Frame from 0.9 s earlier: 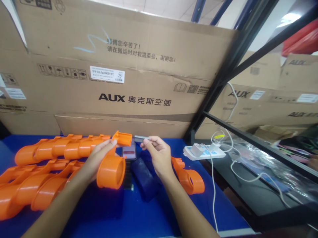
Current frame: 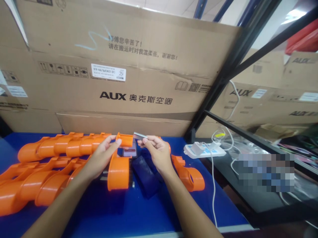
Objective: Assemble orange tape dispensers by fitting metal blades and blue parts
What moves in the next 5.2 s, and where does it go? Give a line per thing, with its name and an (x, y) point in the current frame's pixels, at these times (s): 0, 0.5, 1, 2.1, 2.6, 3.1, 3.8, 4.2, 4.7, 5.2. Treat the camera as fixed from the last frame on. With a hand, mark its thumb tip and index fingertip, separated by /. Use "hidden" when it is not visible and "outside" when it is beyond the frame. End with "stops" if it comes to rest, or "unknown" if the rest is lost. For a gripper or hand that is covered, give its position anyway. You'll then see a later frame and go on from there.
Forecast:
orange tape dispenser body: (119, 164) (119, 163) (120, 165) (121, 167) (104, 156) (107, 158) (126, 174) (114, 173) (122, 161) (125, 163)
metal blade strip: (140, 136) (140, 135) (140, 137) (128, 138) (115, 129) (117, 129) (129, 141) (122, 141) (134, 129) (132, 131)
small black plastic flap: hidden hidden hidden hidden (125, 169) (129, 167) (129, 145) (123, 145) (135, 133) (133, 135)
left hand: (121, 138)/(124, 136) (122, 139)/(124, 136) (121, 139)/(122, 134) (127, 143)/(131, 139) (108, 129)/(114, 139) (110, 133)/(115, 138) (129, 150)/(131, 143) (123, 141)/(121, 145) (134, 130)/(132, 135) (133, 133)/(133, 135)
right hand: (143, 139)/(143, 138) (144, 139)/(143, 139) (143, 140)/(142, 142) (138, 144)/(134, 143) (122, 171)/(121, 165) (127, 167)/(127, 164) (135, 149)/(131, 141) (151, 144)/(148, 144) (157, 158)/(155, 160) (152, 140)/(153, 140)

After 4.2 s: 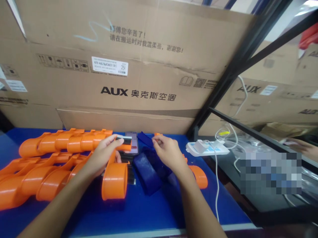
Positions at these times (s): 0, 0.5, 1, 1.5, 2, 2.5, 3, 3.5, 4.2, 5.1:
orange tape dispenser body: (115, 171) (124, 159) (126, 160) (122, 166) (126, 167) (124, 168) (128, 168) (126, 175) (128, 167) (120, 142)
metal blade strip: (124, 138) (137, 126) (135, 128) (129, 133) (129, 133) (128, 134) (128, 134) (134, 138) hidden hidden
small black plastic flap: (125, 141) (137, 130) (135, 132) (130, 137) (130, 137) (128, 138) (128, 138) (133, 142) (140, 136) hidden
small blue plastic part: hidden hidden (155, 145) (143, 138) (140, 139) (138, 141) (138, 140) (142, 145) (144, 141) (112, 119)
left hand: (125, 138)/(123, 142) (136, 127)/(134, 131) (135, 129)/(135, 131) (129, 135)/(129, 137) (132, 137)/(132, 137) (131, 143)/(131, 138) (132, 143)/(132, 138) (138, 143)/(135, 133) (141, 145)/(143, 138) (114, 121)/(122, 125)
right hand: (153, 141)/(150, 142) (159, 156)/(157, 157) (154, 137)/(155, 137) (145, 141)/(147, 137) (140, 145)/(141, 140) (137, 145)/(138, 145) (139, 146)/(135, 145) (144, 139)/(139, 130) (145, 141)/(150, 134) (144, 157)/(150, 158)

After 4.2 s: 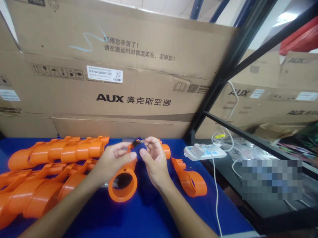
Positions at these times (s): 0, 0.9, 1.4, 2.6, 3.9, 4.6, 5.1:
orange tape dispenser body: (124, 177) (118, 152) (117, 155) (119, 179) (140, 162) (129, 145) (130, 144)
small blue plastic part: (140, 149) (107, 126) (108, 127) (118, 144) (125, 142) hidden hidden
blue plastic side cover: hidden hidden hidden (145, 153) (147, 148) (143, 149) (138, 153)
left hand: (137, 153)/(139, 145) (109, 128)/(118, 132) (111, 129)/(119, 132) (118, 143)/(129, 141) (130, 145)/(129, 139) (127, 148)/(127, 133) (129, 149)/(124, 138)
right hand: (141, 148)/(146, 141) (141, 164)/(148, 164) (139, 161)/(143, 163) (150, 142)/(148, 143) (146, 152)/(143, 138) (141, 160)/(142, 137) (141, 158)/(138, 142)

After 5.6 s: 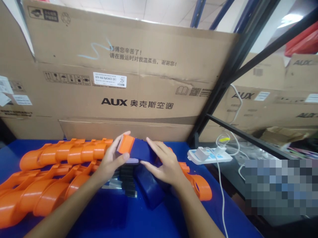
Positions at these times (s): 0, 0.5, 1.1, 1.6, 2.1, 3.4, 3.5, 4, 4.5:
orange tape dispenser body: hidden (141, 157) (122, 149) (121, 152) (118, 145) stops
blue plastic side cover: (143, 151) (143, 140) (126, 138) (123, 143) hidden hidden hidden hidden hidden
orange tape dispenser body: (101, 149) (101, 149) (101, 149) (101, 149) (101, 149) (129, 160) (140, 169) (137, 176) (109, 162)
left hand: (128, 152)/(128, 133) (141, 167)/(127, 131) (122, 140)/(118, 132) (122, 144)/(117, 142) unknown
right hand: (144, 161)/(148, 138) (149, 148)/(149, 161) (159, 145)/(147, 147) (159, 145)/(147, 149) (158, 146)/(146, 150) (149, 146)/(143, 140) (149, 145)/(144, 143) (144, 149)/(138, 145) (121, 187)/(118, 188)

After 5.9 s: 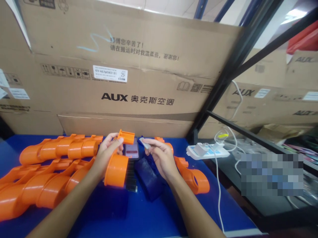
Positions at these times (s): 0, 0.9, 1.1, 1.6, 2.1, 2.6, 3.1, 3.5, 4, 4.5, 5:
orange tape dispenser body: (118, 163) (126, 169) (126, 169) (125, 170) (127, 167) (128, 169) (120, 164) (122, 163) (133, 171) (133, 172) (130, 176)
metal blade strip: (145, 143) (149, 138) (149, 138) (146, 140) (143, 136) (135, 137) (128, 133) (129, 133) (136, 139) (135, 140) (130, 142)
small black plastic flap: hidden hidden hidden hidden hidden hidden hidden (137, 161) (139, 145) (139, 144) (133, 146)
left hand: (123, 138)/(122, 136) (130, 143)/(128, 137) (131, 142)/(129, 137) (131, 143)/(131, 137) (129, 142)/(126, 135) (132, 144)/(130, 137) (126, 137)/(126, 133) (126, 138)/(125, 133) (135, 148)/(131, 139) (135, 149)/(132, 139) (134, 146)/(133, 143)
right hand: (148, 146)/(144, 141) (151, 139)/(151, 140) (150, 139)/(149, 142) (148, 142)/(146, 146) (152, 142)/(149, 136) (144, 147)/(141, 137) (131, 167)/(130, 159) (135, 160)/(135, 157) (143, 150)/(141, 142) (143, 149)/(140, 141) (141, 153)/(136, 142)

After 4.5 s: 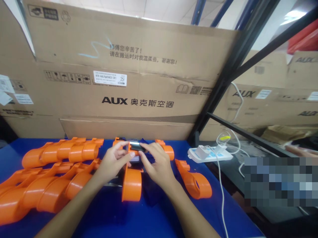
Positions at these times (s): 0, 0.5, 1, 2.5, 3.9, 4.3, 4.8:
orange tape dispenser body: (132, 176) (129, 180) (120, 179) (121, 179) (126, 179) stops
metal blade strip: (134, 143) (129, 145) (128, 144) (129, 144) (127, 142) (129, 143) (130, 144)
small black plastic flap: (138, 147) (132, 149) (130, 149) (130, 148) (129, 146) (131, 148) (132, 148)
left hand: (134, 152)/(132, 142) (133, 150)/(133, 146) (128, 146)/(128, 146) (128, 146)/(129, 146) (127, 144)/(129, 140) (130, 145)/(131, 142) (132, 147)/(131, 142)
right hand: (142, 152)/(139, 144) (140, 156)/(135, 145) (157, 160)/(157, 158) (145, 149)/(138, 145) (137, 155)/(132, 152) (142, 149)/(140, 149) (141, 153)/(137, 141)

